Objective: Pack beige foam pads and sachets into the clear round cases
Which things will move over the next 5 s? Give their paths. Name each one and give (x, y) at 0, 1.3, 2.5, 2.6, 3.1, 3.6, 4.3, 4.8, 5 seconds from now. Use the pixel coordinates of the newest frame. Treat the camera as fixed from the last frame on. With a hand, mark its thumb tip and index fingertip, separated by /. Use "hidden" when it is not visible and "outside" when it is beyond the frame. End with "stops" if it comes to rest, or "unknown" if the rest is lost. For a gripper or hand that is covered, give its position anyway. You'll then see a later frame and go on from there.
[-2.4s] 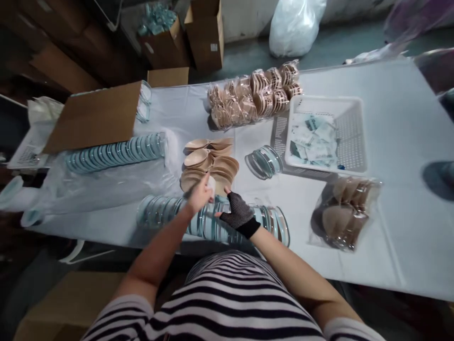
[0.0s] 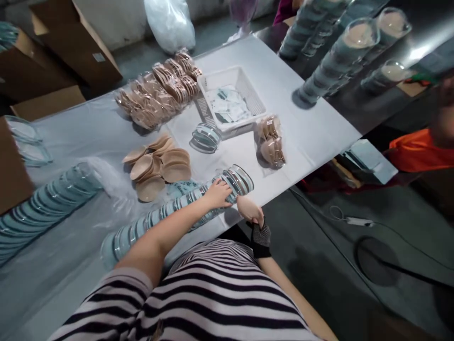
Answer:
beige foam pad pair: (248, 208) (232, 195) hidden hidden hidden hidden hidden hidden hidden
beige foam pad pair: (163, 181) (163, 181) (163, 181) (163, 181) (163, 181) (163, 181) (181, 172) (206, 208) (226, 202)
clear sachet with teal print: hidden hidden (188, 188) (189, 188) (188, 179) (185, 185) (181, 178) hidden hidden
left hand: (231, 204)/(230, 195) (201, 182)/(204, 182) unknown
right hand: (254, 217)/(256, 208) (235, 203)/(234, 205) (196, 170)/(198, 169) (195, 171)/(197, 169) (197, 170)/(197, 171) (195, 179)/(193, 182) (177, 167)/(176, 160) (207, 227)/(207, 205) unknown

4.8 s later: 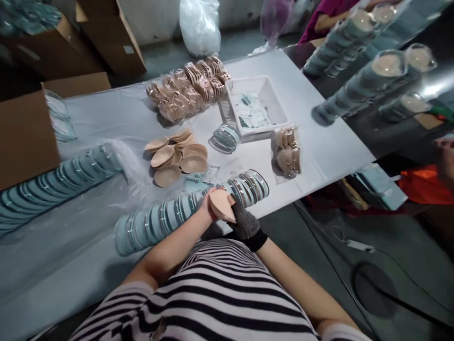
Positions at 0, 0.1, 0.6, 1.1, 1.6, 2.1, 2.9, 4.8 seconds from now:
beige foam pad pair: (222, 205) (241, 202) (241, 212) (238, 206) (233, 202) (231, 197) hidden hidden
clear sachet with teal print: (199, 181) (199, 181) (199, 181) (199, 181) (199, 181) (208, 174) (211, 186) hidden
left hand: (217, 185)/(229, 188) (231, 191)/(235, 192) (233, 215)/(229, 207) (233, 211)/(229, 204) (235, 211)/(233, 206) (207, 181)/(213, 172) (213, 182)/(212, 185) (220, 214)/(221, 206)

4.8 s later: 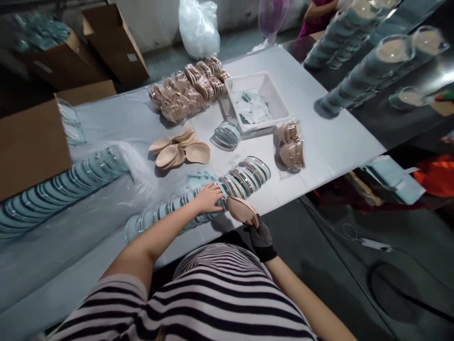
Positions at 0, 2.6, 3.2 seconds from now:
clear sachet with teal print: (201, 179) (203, 180) (211, 174)
left hand: (223, 208)/(224, 200) (199, 173)/(198, 177) (196, 157)/(198, 157)

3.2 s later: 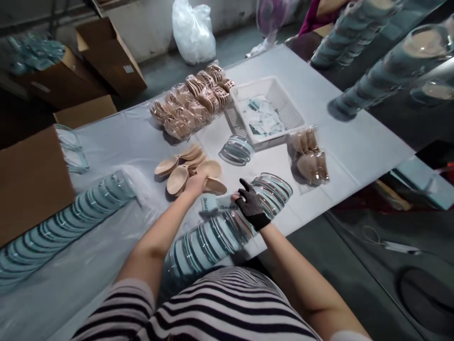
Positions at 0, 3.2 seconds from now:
left hand: (206, 180)/(207, 179) (235, 254)/(232, 247)

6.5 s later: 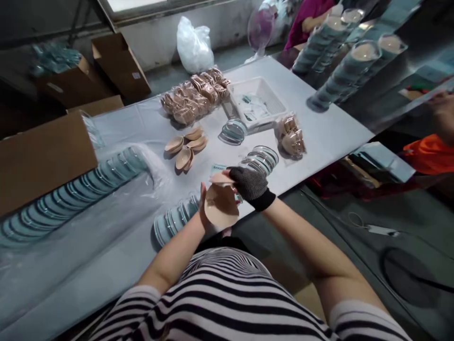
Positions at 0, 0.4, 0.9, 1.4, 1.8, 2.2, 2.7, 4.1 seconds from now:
beige foam pad pair: (221, 201) (229, 186) (226, 214) (227, 212) (223, 210) (222, 208) (221, 206) hidden
left hand: (204, 180)/(226, 179) (213, 179)/(222, 186) (217, 215)/(214, 210) (217, 212)/(214, 211) (214, 216)/(214, 215) (214, 214)/(214, 214) (216, 217)/(216, 216) (180, 150)/(182, 145)

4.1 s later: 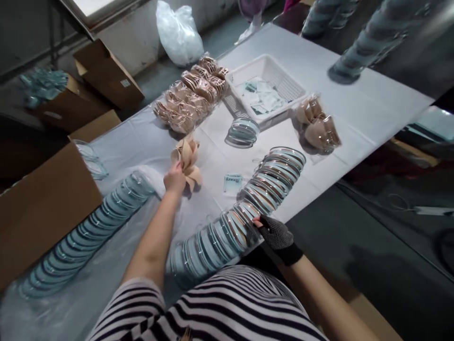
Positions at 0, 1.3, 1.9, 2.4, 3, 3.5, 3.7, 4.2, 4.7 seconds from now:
beige foam pad pair: (182, 166) (209, 198) (194, 212) (194, 212) (217, 199) (211, 237) (212, 241) (226, 250) (236, 257)
clear sachet with teal print: (233, 183) hidden (224, 200) (231, 223) (222, 193) hidden hidden hidden hidden
left hand: (184, 171)/(185, 163) (209, 197)/(204, 196) (221, 207)/(219, 194) (226, 215)/(225, 221) (214, 190)/(216, 189) (201, 210)/(225, 205) (200, 211)/(221, 202) (227, 258)/(229, 246) (230, 264)/(225, 253)

